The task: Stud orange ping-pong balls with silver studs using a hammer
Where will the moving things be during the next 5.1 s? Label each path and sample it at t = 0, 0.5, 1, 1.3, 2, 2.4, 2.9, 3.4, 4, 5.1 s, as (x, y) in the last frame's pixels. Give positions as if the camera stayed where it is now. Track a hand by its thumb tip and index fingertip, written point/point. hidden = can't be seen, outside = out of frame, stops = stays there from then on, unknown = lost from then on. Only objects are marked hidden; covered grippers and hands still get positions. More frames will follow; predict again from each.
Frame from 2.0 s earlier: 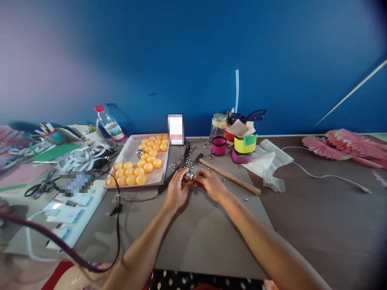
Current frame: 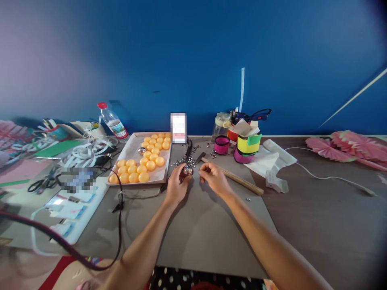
small silver stud: hidden hidden hidden hidden (201, 187) (202, 172) (197, 175) (196, 176) (197, 178) hidden
left hand: (190, 175)/(187, 165) (191, 177)/(190, 166) (188, 173)/(185, 164) (188, 174)/(186, 164) (189, 175)/(187, 165) (191, 177)/(189, 166) (193, 179)/(193, 168) (192, 180)/(194, 169) (191, 181)/(194, 169) (183, 169)/(185, 163)
right hand: (200, 172)/(201, 172) (202, 169)/(202, 171) (201, 184)/(195, 183) (204, 189)/(198, 191) (207, 188)/(202, 191) (202, 172)/(202, 172) (198, 177)/(197, 177) (197, 178)/(197, 179) (195, 178)/(199, 178) (198, 178)/(194, 176)

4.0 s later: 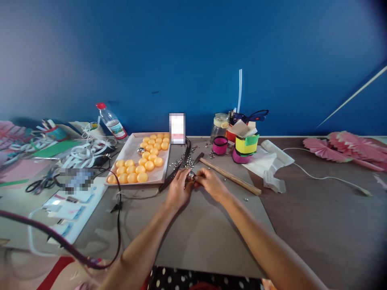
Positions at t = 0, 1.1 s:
silver-studded ping-pong ball: (191, 176) (184, 170)
left hand: (189, 181)/(192, 170) (182, 170)/(183, 163)

